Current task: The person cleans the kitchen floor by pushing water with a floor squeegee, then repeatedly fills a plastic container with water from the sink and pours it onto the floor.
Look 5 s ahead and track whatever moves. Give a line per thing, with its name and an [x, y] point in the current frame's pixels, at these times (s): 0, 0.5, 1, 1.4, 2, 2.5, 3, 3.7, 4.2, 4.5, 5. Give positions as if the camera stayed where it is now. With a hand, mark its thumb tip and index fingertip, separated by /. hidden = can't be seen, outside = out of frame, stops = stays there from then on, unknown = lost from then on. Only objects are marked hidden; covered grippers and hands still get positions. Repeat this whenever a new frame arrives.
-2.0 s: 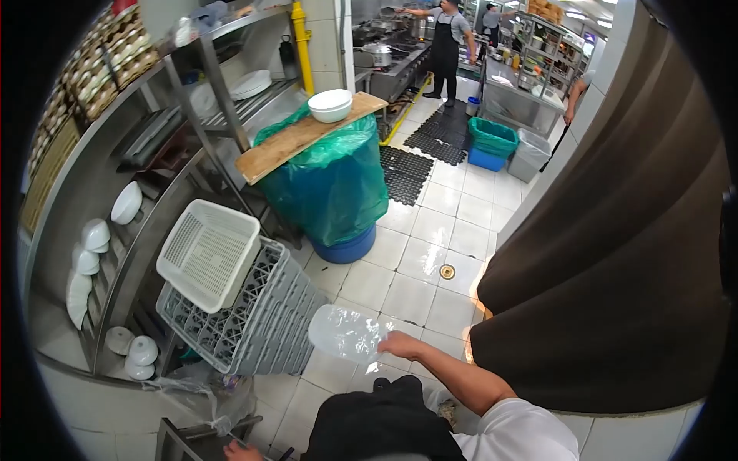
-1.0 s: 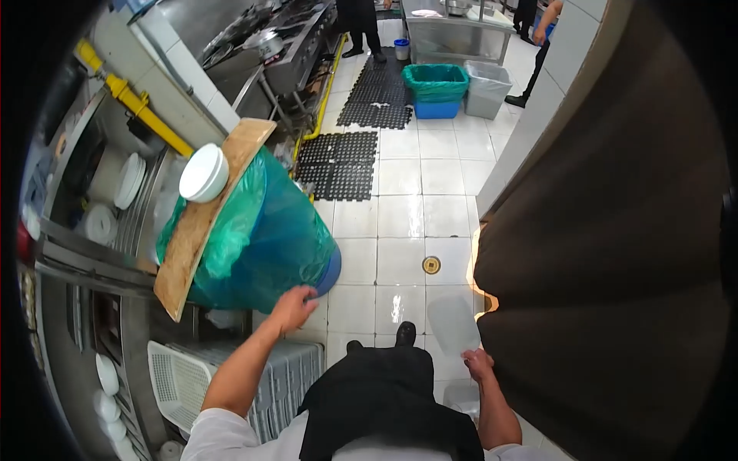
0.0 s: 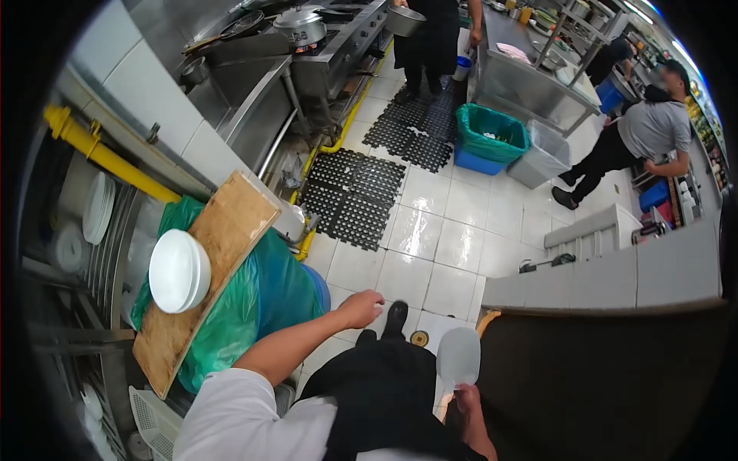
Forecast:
translucent plastic jug scoop: [459, 358] [456, 280] [477, 217] [477, 204] [434, 192] [399, 160] [429, 150] [422, 149] [401, 115] [410, 105] [438, 109]
left hand: [377, 308]/[378, 300] [342, 282]/[341, 280] [349, 272]/[351, 274] [383, 192]/[382, 194] [383, 231]/[380, 233] [407, 224]/[404, 227] [408, 210]/[404, 215] [397, 136]/[395, 137] [381, 129]/[378, 132] [383, 112]/[381, 115] [393, 95]/[391, 99]
right hand: [458, 383]/[457, 377] [461, 310]/[460, 306] [486, 244]/[482, 240] [485, 221]/[481, 221] [442, 199]/[444, 202] [412, 165]/[413, 170] [442, 156]/[442, 162] [428, 151]/[431, 158] [410, 117]/[413, 125] [421, 106]/[423, 112] [441, 109]/[444, 115]

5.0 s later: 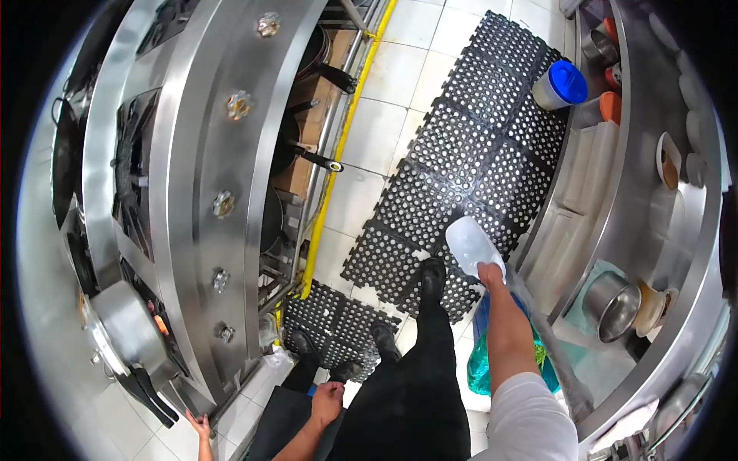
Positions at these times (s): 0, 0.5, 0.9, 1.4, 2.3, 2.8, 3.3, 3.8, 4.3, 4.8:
translucent plastic jug scoop: [474, 248] [445, 184] [452, 149] [518, 122] [470, 46] [542, 11] [495, 0] outside outside outside
left hand: [341, 387]/[339, 385] [340, 345]/[339, 341] [367, 214]/[365, 212] [345, 162]/[339, 170] [431, 67]/[421, 73] [403, 22]/[394, 31] outside/[426, 5] outside outside outside
right hand: [476, 263]/[480, 268] [457, 199]/[462, 207] [481, 169]/[483, 177] [536, 132]/[541, 141] [498, 49]/[503, 60] [550, 13]/[562, 24] outside/[497, 6] outside/[526, 0] outside outside

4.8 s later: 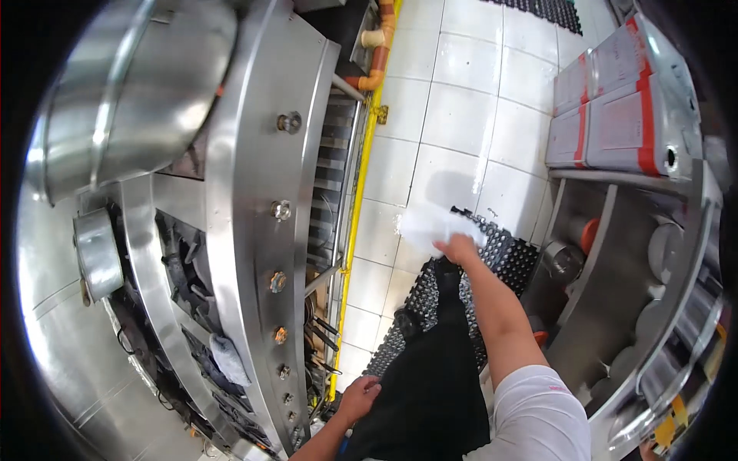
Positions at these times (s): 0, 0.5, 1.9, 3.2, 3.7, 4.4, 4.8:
translucent plastic jug scoop: [438, 228] [473, 301] [381, 354] outside outside outside outside
left hand: [379, 385]/[375, 379] [343, 411]/[335, 395] [356, 459]/[359, 457] outside outside outside outside
right hand: [435, 241]/[452, 238] [473, 313]/[495, 308] [382, 366]/[402, 342] outside outside outside outside

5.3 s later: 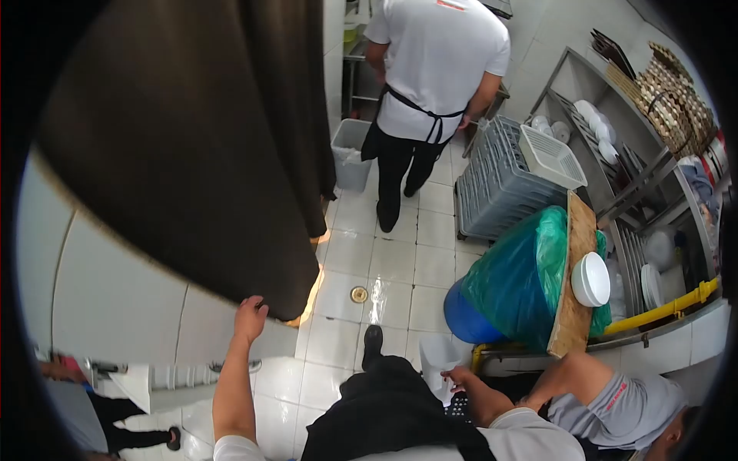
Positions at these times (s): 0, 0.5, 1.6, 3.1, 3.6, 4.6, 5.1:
translucent plastic jug scoop: [439, 365] [407, 247] [461, 118] hidden hidden hidden hidden
left hand: [264, 311]/[259, 303] [265, 311]/[257, 306] outside [361, 58]/[348, 49] [419, 240]/[418, 253] [452, 273]/[459, 269] [367, 428]/[373, 426]
right hand: [439, 370]/[444, 375] [416, 261]/[420, 259] [463, 122]/[463, 123] [410, 136]/[407, 139] [384, 152]/[382, 157] [266, 314]/[267, 309] [257, 312]/[254, 304]

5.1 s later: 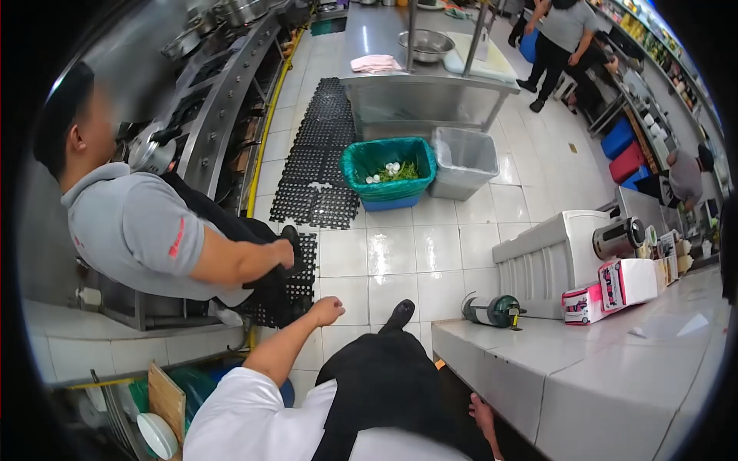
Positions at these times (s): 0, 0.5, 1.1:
left hand: [342, 309]/[337, 308] [313, 286]/[311, 285] [497, 96]/[493, 86]
right hand: [474, 392]/[478, 391] [464, 377]/[460, 381] [495, 293]/[487, 298]

